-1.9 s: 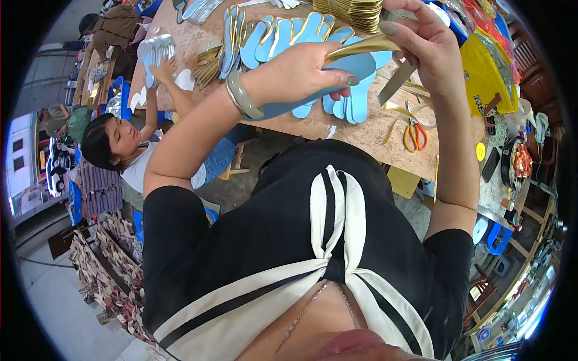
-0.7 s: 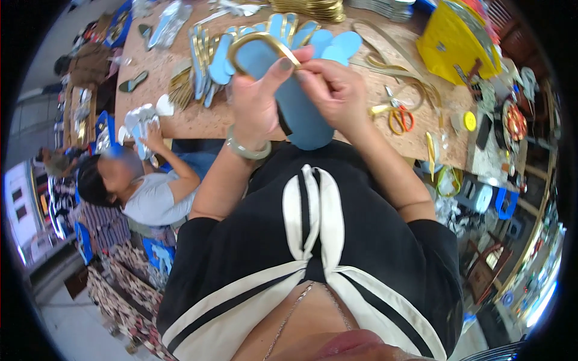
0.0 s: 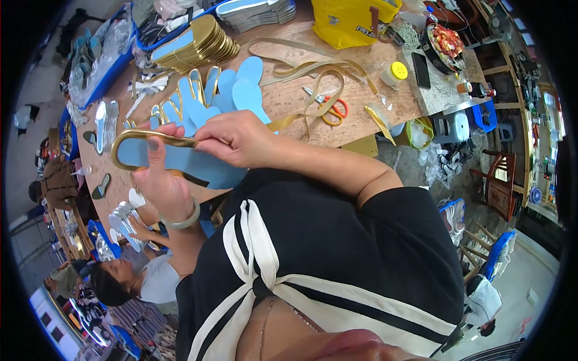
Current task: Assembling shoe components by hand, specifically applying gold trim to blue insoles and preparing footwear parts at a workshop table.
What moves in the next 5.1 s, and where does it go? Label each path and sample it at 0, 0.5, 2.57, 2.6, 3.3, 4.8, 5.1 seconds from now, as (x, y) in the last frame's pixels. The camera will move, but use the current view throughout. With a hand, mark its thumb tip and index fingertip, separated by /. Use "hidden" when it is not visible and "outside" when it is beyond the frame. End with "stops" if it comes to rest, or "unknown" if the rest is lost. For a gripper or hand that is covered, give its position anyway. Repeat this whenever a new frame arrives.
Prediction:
light blue insole: (183, 160) (233, 119) (233, 166) (229, 170) (173, 176) (205, 173) (205, 169)
long gold trim strip: (294, 117) (295, 96) (258, 139) (252, 141) (210, 157) (251, 128) (257, 127)
bundle of pale rubber bands: hidden (375, 37) (165, 88) (159, 99) (121, 154) stops
left hand: (150, 141)/(152, 126) (244, 115)/(243, 110) (231, 167)/(229, 158) (229, 171)/(226, 162) (178, 171)/(172, 162) (197, 182)/(191, 162) (197, 177)/(193, 158)
right hand: (201, 149)/(199, 142) (382, 31)/(377, 28) (148, 86)/(140, 94) (138, 98)/(133, 105) (171, 152)/(172, 156) (241, 132)/(233, 132) (247, 128)/(241, 129)

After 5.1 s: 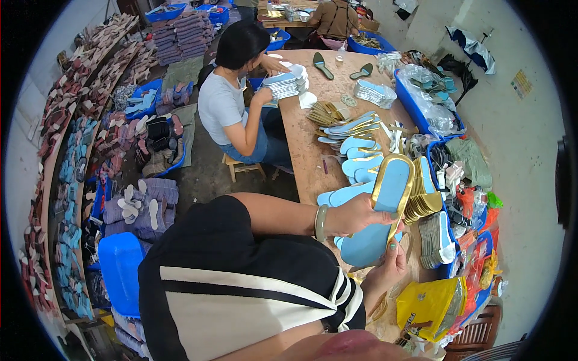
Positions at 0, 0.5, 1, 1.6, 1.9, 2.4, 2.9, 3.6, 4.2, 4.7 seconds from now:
light blue insole: (380, 214) (374, 211) (370, 218) (369, 228) (364, 206) (368, 218) (375, 206) (365, 211) (365, 230) (354, 243)
long gold trim strip: (390, 251) (363, 257) (352, 263) (350, 271) (372, 259) (384, 265) (403, 262) (416, 263) (421, 276) (413, 281)
orange-handled scissors: hidden hidden hidden hidden hidden (364, 294) (364, 294) (355, 290) (364, 280) (355, 274)
left hand: (397, 219)/(403, 217) (386, 217)/(393, 212) (377, 231)/(382, 225) (364, 250)/(376, 240) (371, 220)/(382, 223) (373, 226)/(379, 232) (368, 212)/(371, 212) (372, 215)/(375, 219) (372, 241)/(379, 236) (359, 248)/(371, 246)
right hand: (392, 245)/(390, 240) (382, 237)/(379, 233) (377, 236)/(372, 237) (371, 252)/(374, 243) (386, 234)/(381, 226) (378, 246)/(380, 234) (401, 278)/(409, 268) (339, 297)/(357, 295) (349, 285)/(357, 271) (340, 266)/(350, 263)

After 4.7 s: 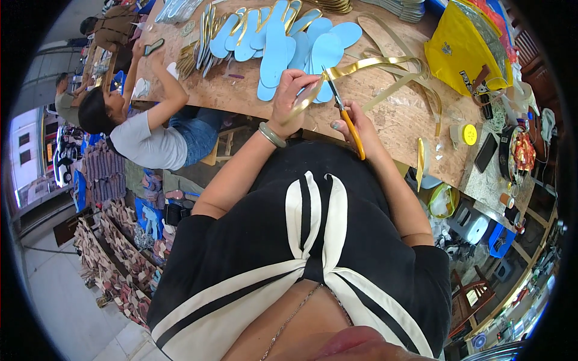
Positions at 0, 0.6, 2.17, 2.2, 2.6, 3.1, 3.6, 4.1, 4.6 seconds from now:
light blue insole: (303, 97) (286, 72) (302, 86) (300, 85) (292, 84) (265, 70) (249, 48) (309, 19) (273, 35)
long gold trim strip: (370, 62) (299, 104) stops
orange-handled scissors: (344, 116) (400, 129) hidden hidden hidden hidden hidden (399, 128) (399, 128)
left hand: (314, 92)/(317, 78) (303, 75)/(318, 60) (274, 36)/(297, 35) (273, 38)/(297, 38) (272, 35)/(293, 49) (215, 27)/(246, 29) (181, 21)/(201, 19) (259, 36)/(273, 23) (254, 47)/(259, 47)
right hand: (330, 124)/(338, 107) (399, 120)/(401, 120) (284, 23)/(266, 26) (285, 25)/(264, 27) (261, 27)/(246, 21) (219, 30)/(225, 9) (270, 73)/(276, 79) (306, 48)/(302, 60) (325, 67)/(322, 66)

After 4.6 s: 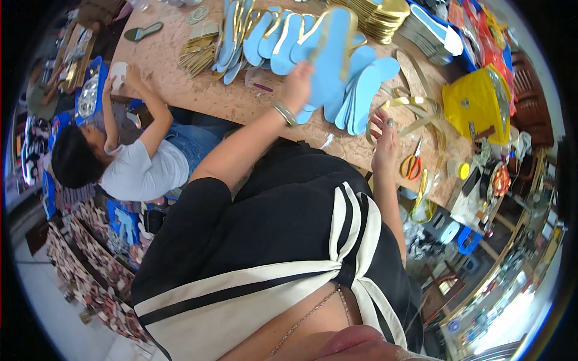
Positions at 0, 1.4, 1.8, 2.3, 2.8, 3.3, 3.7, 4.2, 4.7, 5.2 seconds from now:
light blue insole: (331, 59) (327, 31) (327, 31) (327, 31) (327, 31) hidden hidden hidden hidden hidden
long gold trim strip: (406, 101) (406, 102) (411, 109) (419, 116) (404, 107) (437, 127) (463, 151) (431, 144) (440, 168) (449, 180)
light blue insole: (370, 90) (370, 90) (376, 95) (379, 98) (388, 111) (371, 52) (467, 120) (431, 156) (421, 164) (442, 182)
left hand: (310, 67)/(311, 67) (354, 141)/(367, 126) (356, 132)/(366, 115) (362, 120)/(368, 97) (367, 111)/(372, 99) (361, 31)/(364, 28) (425, 134)/(443, 132) (429, 140)/(427, 117) (423, 147)/(426, 123) (443, 172)/(446, 153)
right hand: (392, 120)/(380, 111) (381, 146)/(389, 136) (382, 163)/(380, 160) (378, 155)/(380, 151) (347, 141)/(347, 138) (423, 137)/(419, 134) (460, 151)/(457, 143) (427, 149)/(421, 144) (451, 156)/(446, 145) (456, 171)/(452, 163)

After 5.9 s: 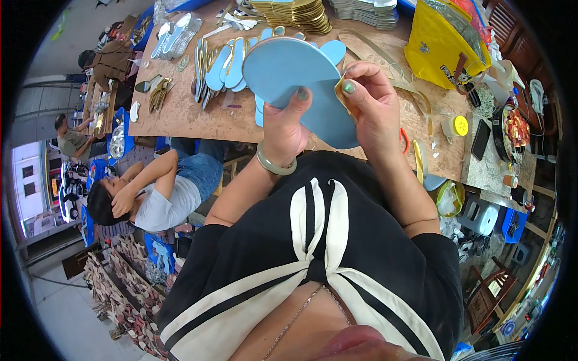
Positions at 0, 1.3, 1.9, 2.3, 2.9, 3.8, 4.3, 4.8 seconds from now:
long gold trim strip: (346, 97) (335, 71) (350, 90) (337, 60) (304, 78) (295, 93) (312, 64) (362, 73)
light blue insole: (309, 93) (305, 73) (327, 81) (314, 58) (262, 64) (245, 68) (270, 86) (285, 104)
left hand: (305, 88)/(302, 62) (296, 72)/(313, 55) (324, 76)/(334, 65) (317, 85)/(323, 68) (272, 81)/(291, 66) (271, 75)/(274, 66) (296, 87)/(290, 71) (319, 78)/(327, 73)
right hand: (350, 80)/(344, 77) (338, 93)/(333, 91) (356, 70)/(352, 83) (342, 71)/(336, 56) (319, 100)/(315, 95) (311, 110)/(312, 105) (306, 66)/(303, 51) (350, 35)/(352, 18)

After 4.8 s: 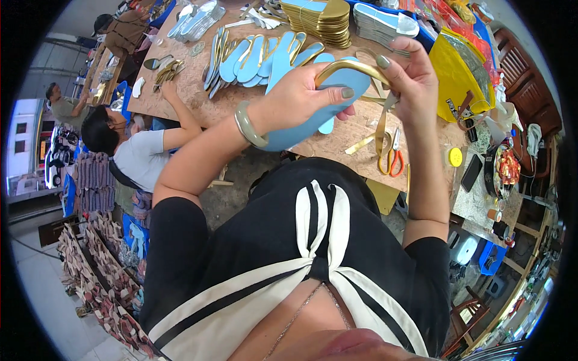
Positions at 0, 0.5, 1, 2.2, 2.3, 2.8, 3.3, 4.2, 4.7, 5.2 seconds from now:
long gold trim strip: (387, 95) (351, 70) (340, 78) (334, 97) (336, 97) (331, 99) (352, 123) (348, 102) (354, 103) (360, 103)
orange-handled scissors: (393, 155) (393, 155) (393, 155) (393, 155) (393, 155) (393, 155) (393, 155) (391, 154) (391, 154) (348, 149)
light blue insole: (312, 108) (319, 95) (316, 101) (293, 91) (295, 91) (300, 95) (297, 85) (293, 90) (293, 90) (305, 118)
left hand: (350, 91)/(355, 88) (318, 55)/(334, 52) (328, 65)/(326, 53) (303, 67)/(309, 60) (304, 67)/(310, 61) (321, 85)/(320, 74) (315, 92)/(326, 81) (303, 93)/(309, 88) (309, 95)/(314, 87) (319, 109)/(321, 98)
right hand: (385, 59)/(389, 44) (358, 67)/(354, 58) (330, 81)/(328, 75) (341, 97)/(338, 91) (342, 98)/(340, 91) (326, 97)/(326, 101) (335, 92)/(325, 90) (389, 160)/(400, 151) (384, 165)/(393, 155) (343, 162)/(339, 145)

